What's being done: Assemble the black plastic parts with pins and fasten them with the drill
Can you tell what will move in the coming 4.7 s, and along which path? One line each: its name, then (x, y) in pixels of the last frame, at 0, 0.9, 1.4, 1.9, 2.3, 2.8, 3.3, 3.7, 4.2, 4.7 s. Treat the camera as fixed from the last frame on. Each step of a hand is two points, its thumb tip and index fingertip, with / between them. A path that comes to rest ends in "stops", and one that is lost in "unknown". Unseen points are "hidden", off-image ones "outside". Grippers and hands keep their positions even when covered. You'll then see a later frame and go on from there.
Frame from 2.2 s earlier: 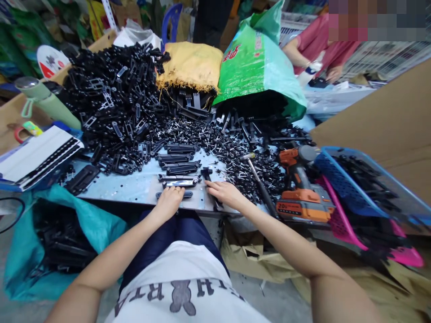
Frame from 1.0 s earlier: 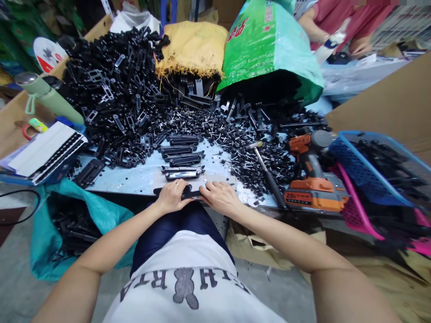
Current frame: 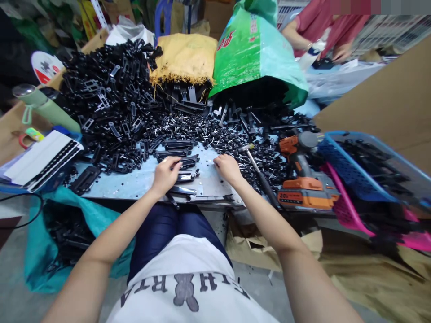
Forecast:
black plastic pinned assembly: (182, 191) (168, 199) (169, 201) (164, 195) (164, 198) (165, 196) (167, 203) (165, 197) (164, 198) (189, 200)
left hand: (181, 164)/(182, 161) (163, 186)/(166, 181) (164, 191)/(161, 185) (169, 199)/(169, 205) (172, 199)/(170, 205) (170, 200)/(169, 205) (172, 203)/(170, 210) (170, 201)/(167, 209) (167, 202)/(164, 209) (177, 202)/(180, 191)
right hand: (216, 163)/(213, 164) (196, 193)/(191, 191) (191, 199)/(186, 187) (164, 197)/(158, 186) (164, 196)/(157, 185) (166, 195)/(158, 185) (169, 197)/(154, 189) (171, 194)/(155, 186) (169, 195)/(157, 187) (197, 206)/(207, 196)

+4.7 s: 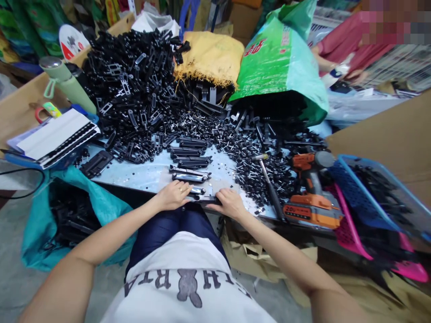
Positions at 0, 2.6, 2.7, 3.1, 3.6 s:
orange and grey cordless drill: (313, 187) hidden (207, 122) (202, 126) (197, 133)
left hand: (189, 200)/(194, 190) (217, 165)/(206, 148) (217, 165)/(206, 148) (217, 166)/(206, 147) (215, 171)/(203, 152)

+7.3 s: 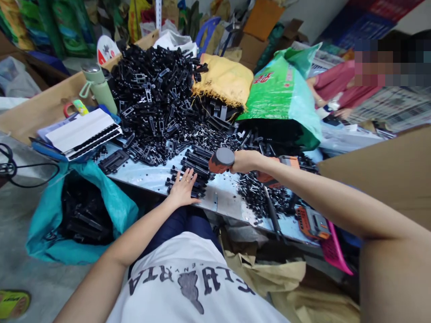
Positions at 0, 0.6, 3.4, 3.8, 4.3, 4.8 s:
orange and grey cordless drill: (246, 164) (244, 175) (310, 207) stops
batch of black plastic assemblies: (191, 172) (191, 172) (191, 172) (193, 174) (184, 197) (77, 214)
left hand: (200, 202)/(196, 175) (200, 201)/(196, 175) (182, 189)/(181, 185) (181, 200)/(178, 201) (177, 205)/(173, 198) (47, 214)/(70, 209)
right hand: (232, 172)/(232, 170) (228, 181)/(230, 177) (222, 150)/(224, 148) (202, 167)/(200, 154) (181, 197)/(177, 179) unknown

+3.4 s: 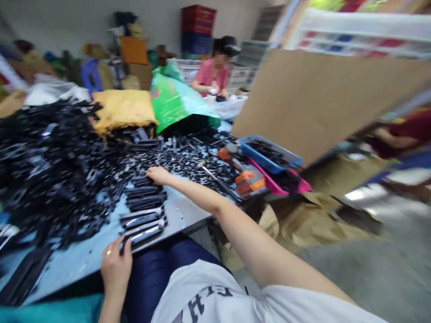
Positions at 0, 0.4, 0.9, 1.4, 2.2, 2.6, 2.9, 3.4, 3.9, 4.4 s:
teal woven sack: (54, 310) (54, 310) (54, 310) (54, 310) outside outside outside outside stops
batch of black plastic assemblies: (144, 211) (143, 211) (143, 242) outside hidden hidden hidden hidden hidden hidden
left hand: (130, 243)/(128, 238) (135, 255)/(137, 256) (127, 270)/(125, 262) outside outside unknown
right hand: (149, 174)/(151, 170) (140, 202)/(135, 188) (130, 255)/(120, 236) unknown

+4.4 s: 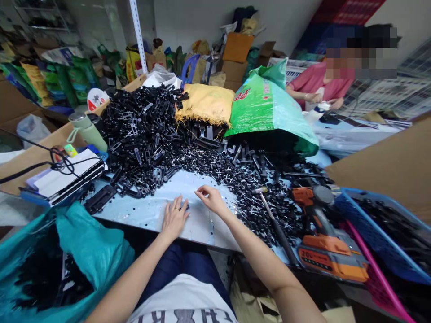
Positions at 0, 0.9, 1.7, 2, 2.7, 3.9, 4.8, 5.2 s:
black slotted plastic part: hidden (179, 209) (200, 241) (329, 219) hidden hidden hidden hidden
black slotted plastic part: hidden hidden hidden hidden (193, 188) (188, 230) (419, 226) hidden
left hand: (186, 212)/(187, 199) (179, 216)/(178, 211) (197, 246)/(194, 254) (199, 235)/(199, 218) (189, 192)/(186, 194) (188, 228)/(185, 229) (178, 176)/(176, 172) (196, 195)/(194, 197)
right hand: (196, 192)/(197, 194) (198, 193)/(196, 184) unknown

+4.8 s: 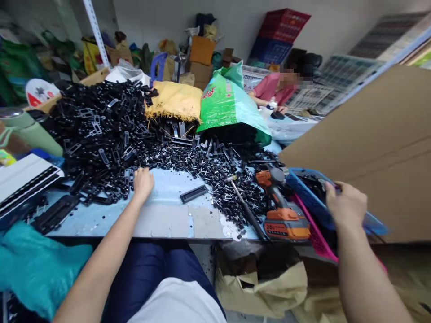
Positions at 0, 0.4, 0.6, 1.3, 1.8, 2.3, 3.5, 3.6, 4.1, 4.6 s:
black slotted plastic part: hidden (176, 187) (177, 213) (178, 222) (176, 224) (190, 219) (184, 220) (184, 220) (186, 222) (195, 217)
left hand: (152, 174)/(150, 170) (172, 191)/(171, 193) (182, 217)/(181, 218) (177, 228)/(176, 225) (177, 232)/(173, 238) (137, 169)/(139, 172) (181, 225)/(180, 231) (183, 225)/(182, 230) (184, 229)/(182, 234) (194, 233)/(190, 235)
right hand: (325, 180)/(323, 186) (197, 194)/(196, 190) (176, 206)/(179, 212) (179, 216)/(182, 221) (178, 215)/(182, 220) (193, 209)/(192, 210) (187, 219)/(185, 216) (187, 217)/(186, 216) (187, 220)/(185, 221) (208, 198)/(203, 202)

